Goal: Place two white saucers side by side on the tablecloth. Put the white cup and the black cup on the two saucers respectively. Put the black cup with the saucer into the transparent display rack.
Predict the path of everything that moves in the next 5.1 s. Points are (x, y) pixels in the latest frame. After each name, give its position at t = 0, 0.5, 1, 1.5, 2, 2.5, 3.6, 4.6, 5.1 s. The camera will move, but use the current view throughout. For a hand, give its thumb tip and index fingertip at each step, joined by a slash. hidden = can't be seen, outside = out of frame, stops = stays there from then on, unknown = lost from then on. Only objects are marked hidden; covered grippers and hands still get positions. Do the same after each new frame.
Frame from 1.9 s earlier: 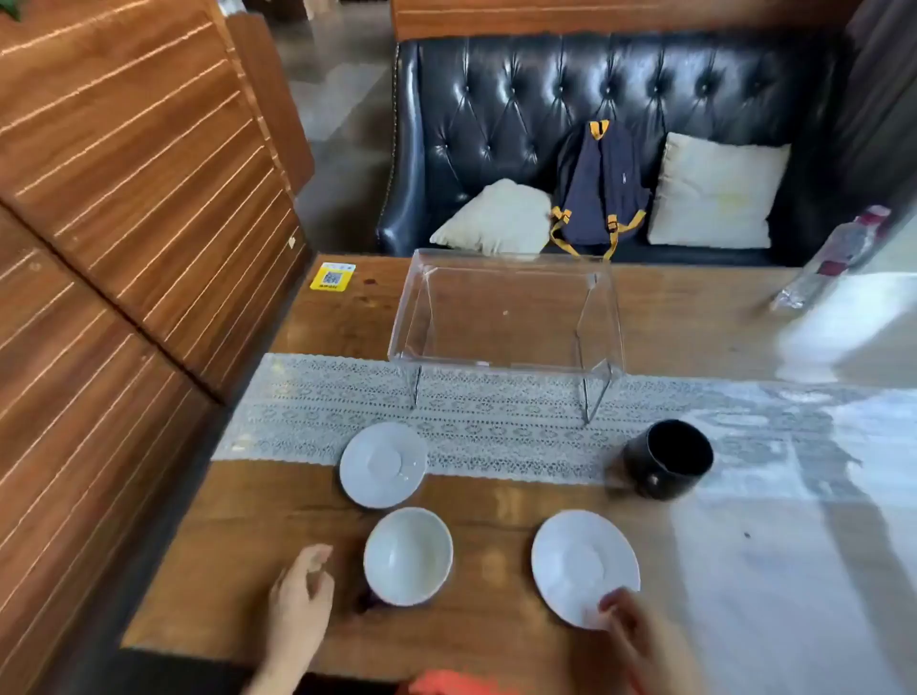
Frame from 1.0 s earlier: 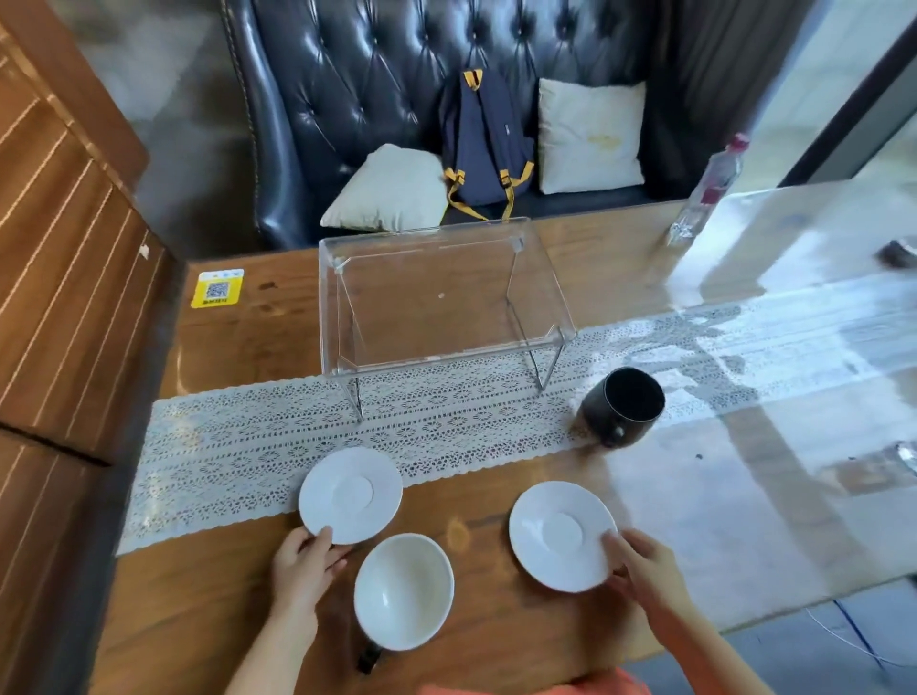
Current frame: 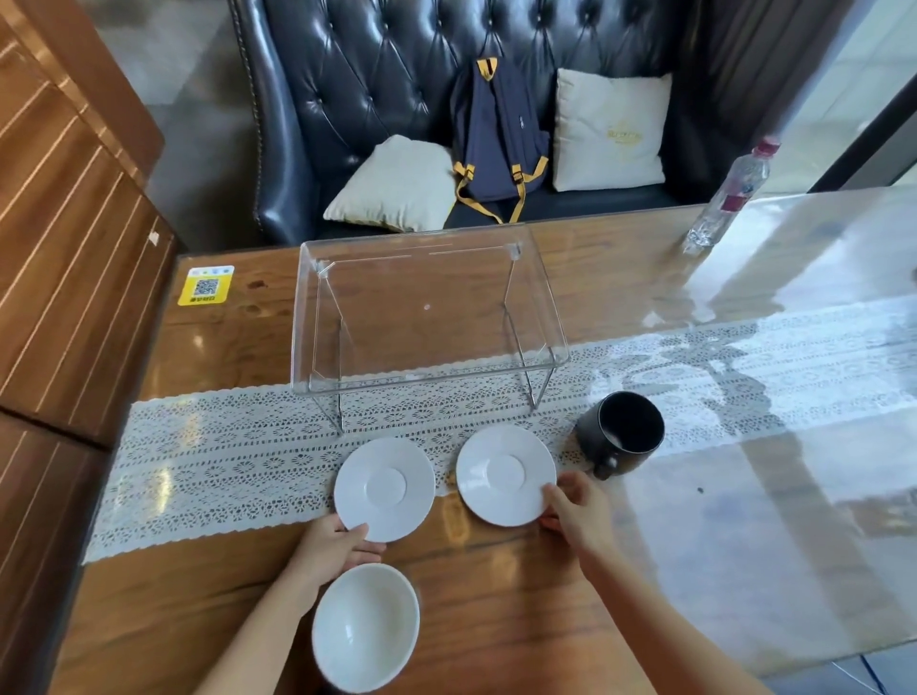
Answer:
white saucer: (506, 474) (505, 476) (502, 482) (502, 482) (502, 482) (502, 482) (502, 482) (513, 503) (527, 359)
wide cup, white inside and black outside: (365, 628) (365, 628) (365, 628) (373, 628) (381, 563) (381, 475) stops
black mug: (620, 433) (620, 433) (620, 433) (612, 431) (587, 437) (510, 463) (507, 466) (513, 482) (542, 340)
left hand: (364, 527)/(371, 526) (367, 525)/(342, 565) (354, 534)/(340, 522) outside/(403, 546) (414, 615)/(384, 491) (420, 499)/(364, 427) (425, 495)/(354, 419) (495, 477)/(486, 460) (510, 336)/(500, 311)
right hand: (546, 486)/(548, 484) (546, 495)/(551, 485) (587, 455)/(580, 436) (600, 446)/(628, 388) (579, 467)/(592, 390) (510, 499)/(504, 416) (496, 481)/(506, 416) (544, 469)/(535, 473) (581, 335)/(558, 335)

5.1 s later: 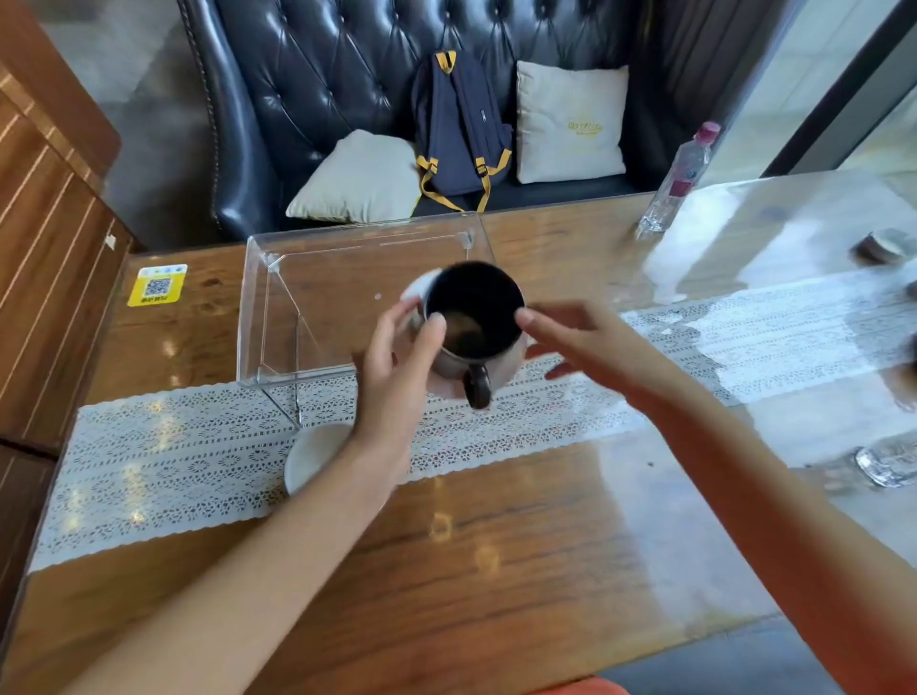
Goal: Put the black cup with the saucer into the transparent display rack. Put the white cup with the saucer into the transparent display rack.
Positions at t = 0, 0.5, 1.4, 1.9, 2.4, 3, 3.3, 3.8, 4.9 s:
white saucer: (345, 482) (345, 482) (345, 482) (345, 482) (339, 496) (284, 434) (300, 326) (313, 337) (304, 344)
white saucer: (460, 338) (436, 308) (457, 320) stops
wide cup, white inside and black outside: (321, 461) (321, 461) (321, 461) (321, 461) (324, 480) (263, 413) (286, 299) (300, 306) (289, 314)
black mug: (474, 320) (433, 284) (455, 294) stops
left hand: (440, 316)/(430, 292) (407, 275)/(401, 275) (428, 283)/(428, 286) (270, 474)/(268, 458) (298, 480)/(299, 466) (231, 412)/(235, 408) (248, 293)/(256, 290) (273, 294)/(259, 291) (260, 358)/(261, 332)
right hand: (511, 313)/(494, 315) (462, 270)/(465, 290) (485, 265)/(500, 302) (486, 457)/(480, 454) (367, 460)/(372, 456) (340, 392)/(340, 389) (338, 285)/(348, 290) (340, 300)/(354, 309) (358, 357)/(356, 330)

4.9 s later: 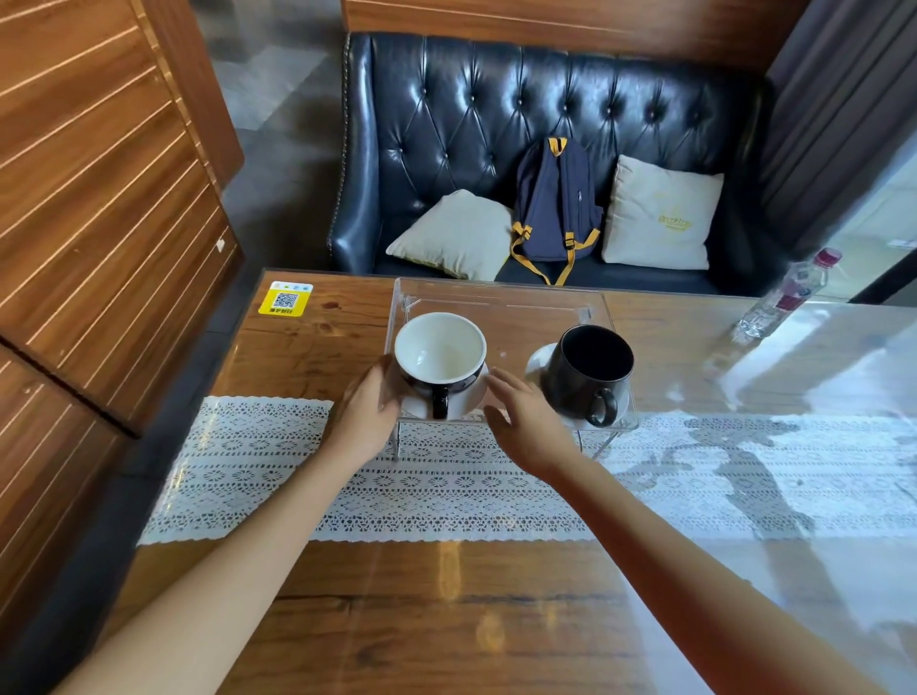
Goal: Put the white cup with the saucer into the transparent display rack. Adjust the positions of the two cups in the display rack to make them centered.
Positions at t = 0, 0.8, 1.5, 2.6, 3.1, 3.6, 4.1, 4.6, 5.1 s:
white saucer: (441, 387) (442, 344) (443, 329) stops
white saucer: (576, 385) (576, 385) (576, 385) (575, 376) (566, 335) stops
wide cup, white inside and black outside: (440, 358) (443, 319) (443, 303) stops
black mug: (589, 371) (589, 371) (589, 371) (584, 363) (573, 317) stops
left hand: (398, 391)/(402, 367) (412, 358)/(403, 359) (413, 343)/(404, 344) (555, 401)/(525, 350) (543, 352)/(515, 316) (549, 352)/(512, 315) (566, 354)/(515, 312) stops
right hand: (491, 409)/(487, 383) (488, 385)/(481, 352) (489, 372)/(480, 330) (615, 420)/(619, 383) (598, 371)/(608, 333) (571, 346)/(593, 294) stops

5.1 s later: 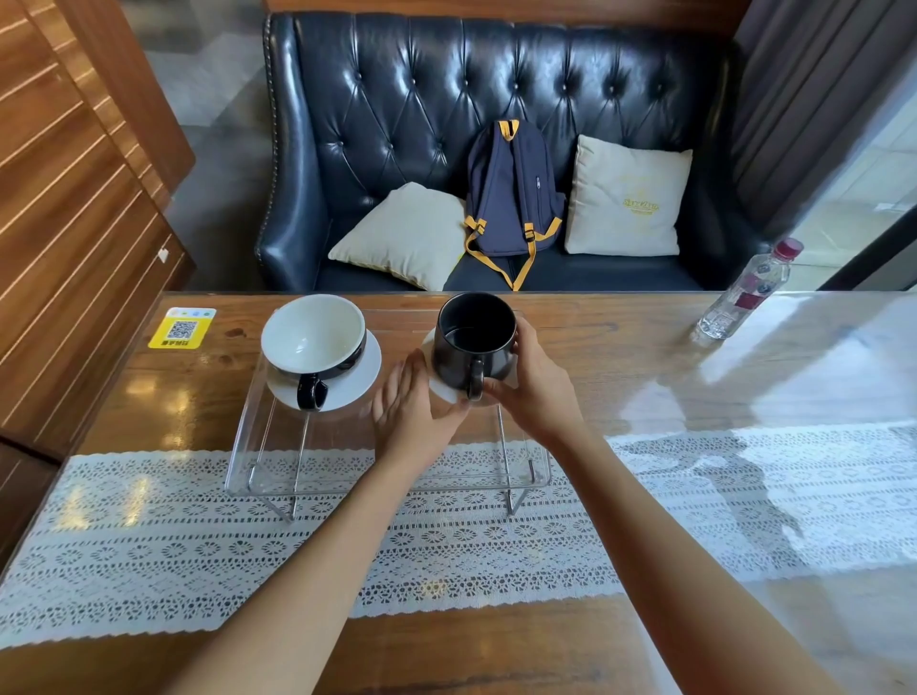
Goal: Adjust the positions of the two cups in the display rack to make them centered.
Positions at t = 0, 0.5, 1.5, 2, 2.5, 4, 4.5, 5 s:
left hand: (469, 392)/(415, 344) (469, 393)/(416, 344) (471, 396)/(417, 347) (471, 395)/(416, 347) (300, 425)/(304, 405) (311, 405)/(269, 363) (312, 402)/(261, 356) (299, 404)/(256, 355)
right hand: (473, 382)/(502, 315) (470, 380)/(505, 315) (486, 380)/(501, 313) (492, 381)/(498, 312) (421, 408)/(410, 370) (314, 390)/(359, 319) (308, 388)/(357, 320) (325, 393)/(363, 332)

